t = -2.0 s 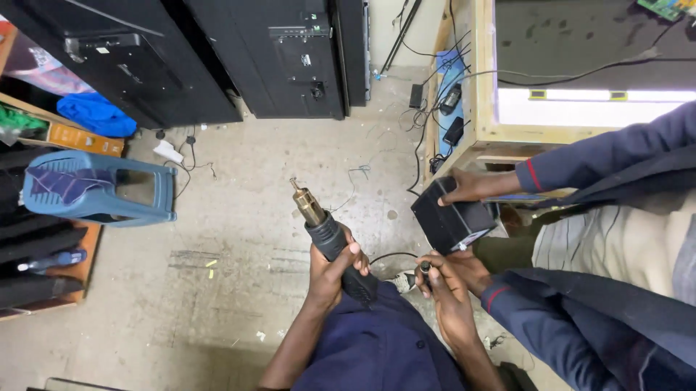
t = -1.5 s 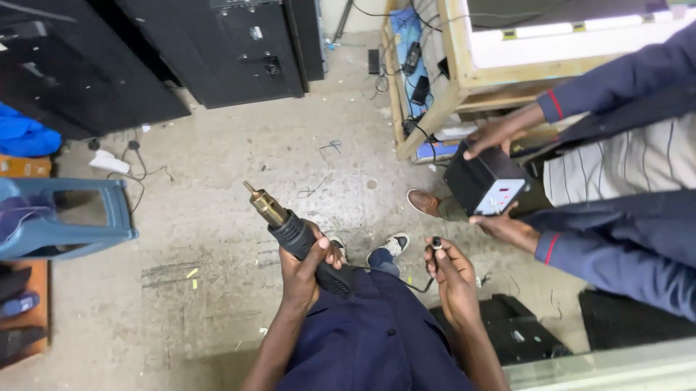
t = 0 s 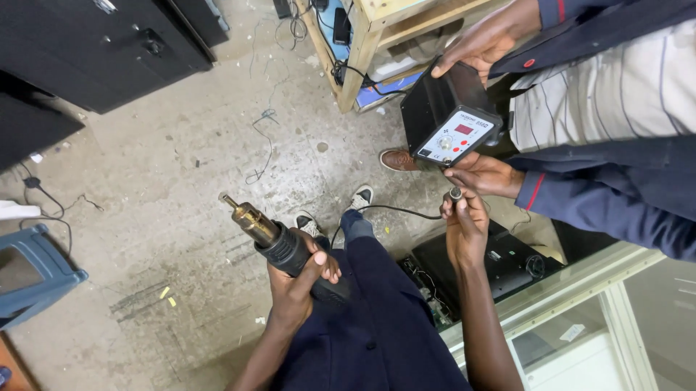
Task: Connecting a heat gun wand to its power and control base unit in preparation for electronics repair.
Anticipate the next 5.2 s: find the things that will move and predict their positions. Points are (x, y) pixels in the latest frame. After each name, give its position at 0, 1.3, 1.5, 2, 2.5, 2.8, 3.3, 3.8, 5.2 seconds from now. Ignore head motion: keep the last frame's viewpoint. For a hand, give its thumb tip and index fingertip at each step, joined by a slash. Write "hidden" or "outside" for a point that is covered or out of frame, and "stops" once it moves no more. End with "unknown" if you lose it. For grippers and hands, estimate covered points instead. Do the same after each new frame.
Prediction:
black heat gun wand with brass-colored nozzle: (291, 253) (319, 145) (327, 151) (327, 166) (313, 188) (311, 193) (299, 180) (296, 172) (393, 123)
wand cable plug with silver collar: (457, 197) (445, 176) (442, 175) (434, 186) (433, 194) (444, 182) (444, 173) (447, 163) (441, 134)
left hand: (326, 251)/(315, 253) (336, 161)/(326, 158) (340, 165)/(331, 163) (338, 179)/(331, 176) (323, 196)/(320, 191) (321, 200)/(319, 193) (316, 188)/(308, 184) (315, 181)/(305, 178) (408, 104)/(399, 112)
right hand: (461, 200)/(455, 191) (443, 178)/(451, 182) (442, 179)/(447, 180) (431, 185)/(440, 187) (430, 197)/(438, 196) (442, 187)/(450, 186) (441, 178)/(449, 178) (445, 166)/(451, 169) (440, 138)/(442, 140)

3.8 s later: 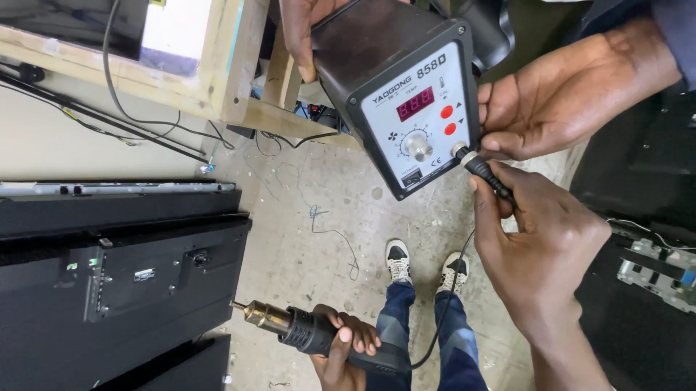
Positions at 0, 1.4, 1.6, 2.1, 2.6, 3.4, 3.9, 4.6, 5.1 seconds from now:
black heat gun wand with brass-colored nozzle: (321, 336) (360, 176) (353, 170) (315, 176) (297, 200) (335, 177) (359, 200) (341, 266) (342, 313)
wand cable plug with silver collar: (476, 165) (429, 123) (422, 118) (378, 122) (342, 163) (346, 168) (331, 198) (371, 302) (405, 380)
left hand: (350, 326)/(340, 326) (349, 139)/(355, 152) (347, 136)/(349, 151) (317, 141)/(320, 162) (287, 170)/(293, 184) (293, 147)/(331, 129) (317, 170)/(348, 155) (305, 251)/(341, 217) (310, 299)/(338, 256)
right hand: (477, 175)/(493, 165) (432, 130)/(438, 129) (422, 123)/(427, 123) (379, 128)/(384, 124) (346, 169)/(350, 168) (350, 166)/(350, 164) (328, 198)/(335, 200) (368, 309)/(374, 302) (383, 377)/(390, 359)

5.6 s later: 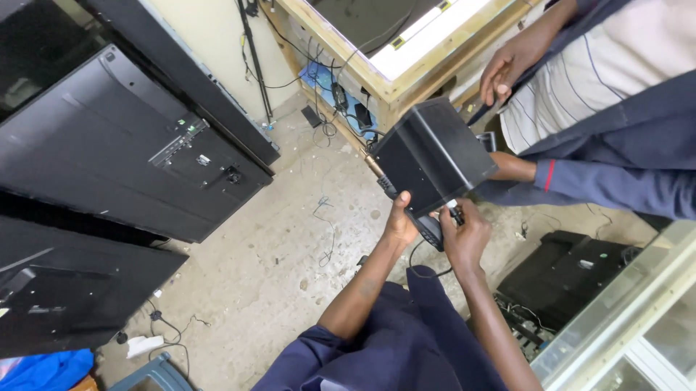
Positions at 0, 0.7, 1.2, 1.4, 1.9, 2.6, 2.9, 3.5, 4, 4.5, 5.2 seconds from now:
left hand: (409, 192)/(422, 183) (401, 193)/(416, 188) (401, 194)/(412, 188) (399, 193)/(411, 186) (399, 193)/(412, 188) (400, 195)/(412, 190) (403, 201)/(411, 193) (403, 200)/(410, 188) (404, 199)/(412, 186) (410, 199)/(415, 185) (417, 198)/(419, 180)
right hand: (447, 208)/(451, 204) (441, 214)/(449, 208) (442, 214)/(443, 213) (441, 213)/(445, 210) (438, 210)/(443, 205) (439, 214)/(444, 217) (441, 215)/(440, 225) (444, 215)/(442, 217) (442, 214)/(441, 216) (446, 215)/(444, 215) (451, 215)/(452, 221)

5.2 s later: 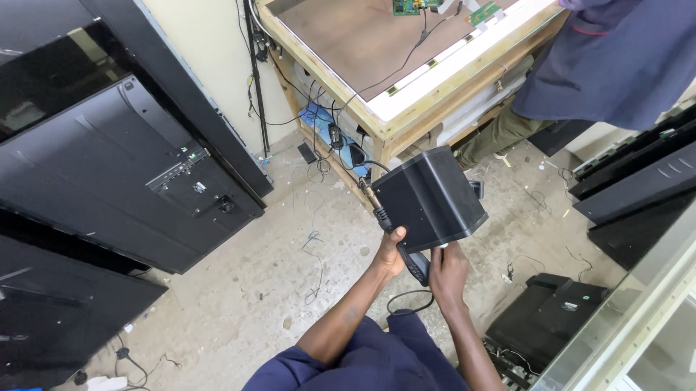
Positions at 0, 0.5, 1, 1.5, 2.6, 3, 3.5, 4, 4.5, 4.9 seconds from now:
wand cable plug with silver collar: (442, 249) (438, 255) (431, 248) (429, 241) (430, 244) stops
left hand: (408, 224)/(410, 208) (406, 230)/(411, 215) (400, 229)/(411, 221) (386, 220)/(400, 219) (386, 219)/(400, 216) (385, 222)/(400, 219) (382, 223)/(398, 218) (387, 223)/(401, 220) stops
right hand: (439, 243)/(439, 250) (433, 245)/(427, 249) (428, 243)/(420, 254) (428, 244)/(429, 239) (427, 241)/(429, 238) (430, 237)/(423, 244) (427, 244)/(429, 246) (430, 245)/(432, 245) (428, 245)/(425, 246) (431, 245)/(433, 247)

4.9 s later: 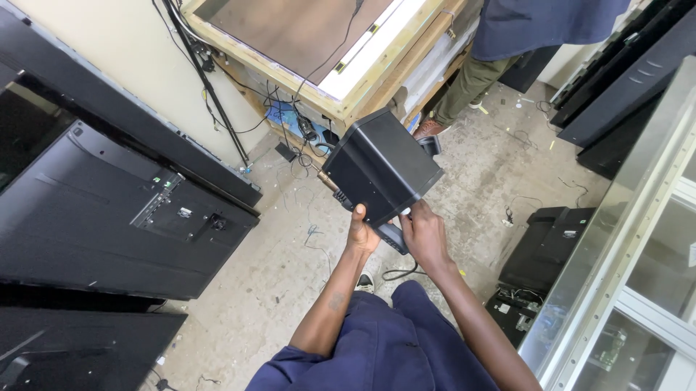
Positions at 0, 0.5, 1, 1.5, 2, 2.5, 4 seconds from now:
black heat gun wand with brass-colored nozzle: (371, 220) (374, 222) (370, 222) (370, 221) (369, 223) (369, 221) (358, 236)
wand cable plug with silver collar: (408, 213) (410, 216) (408, 217) (404, 217) (406, 218) (406, 216) (388, 228)
black 858D control base unit: (382, 166) (382, 166) (382, 166) (382, 166) (382, 166) (382, 166) (364, 182)
left hand: (365, 203)/(376, 197) (370, 208)/(374, 196) (365, 206)/(371, 194) (362, 207)/(373, 199) (359, 202)/(377, 200) (361, 204)/(378, 198) (343, 220)/(362, 213)
right hand: (406, 211)/(409, 212) (405, 218)/(401, 218) (404, 215)/(407, 216) (402, 213)/(400, 219) (401, 216)/(404, 212) (401, 208)/(394, 216) (389, 227)/(383, 235)

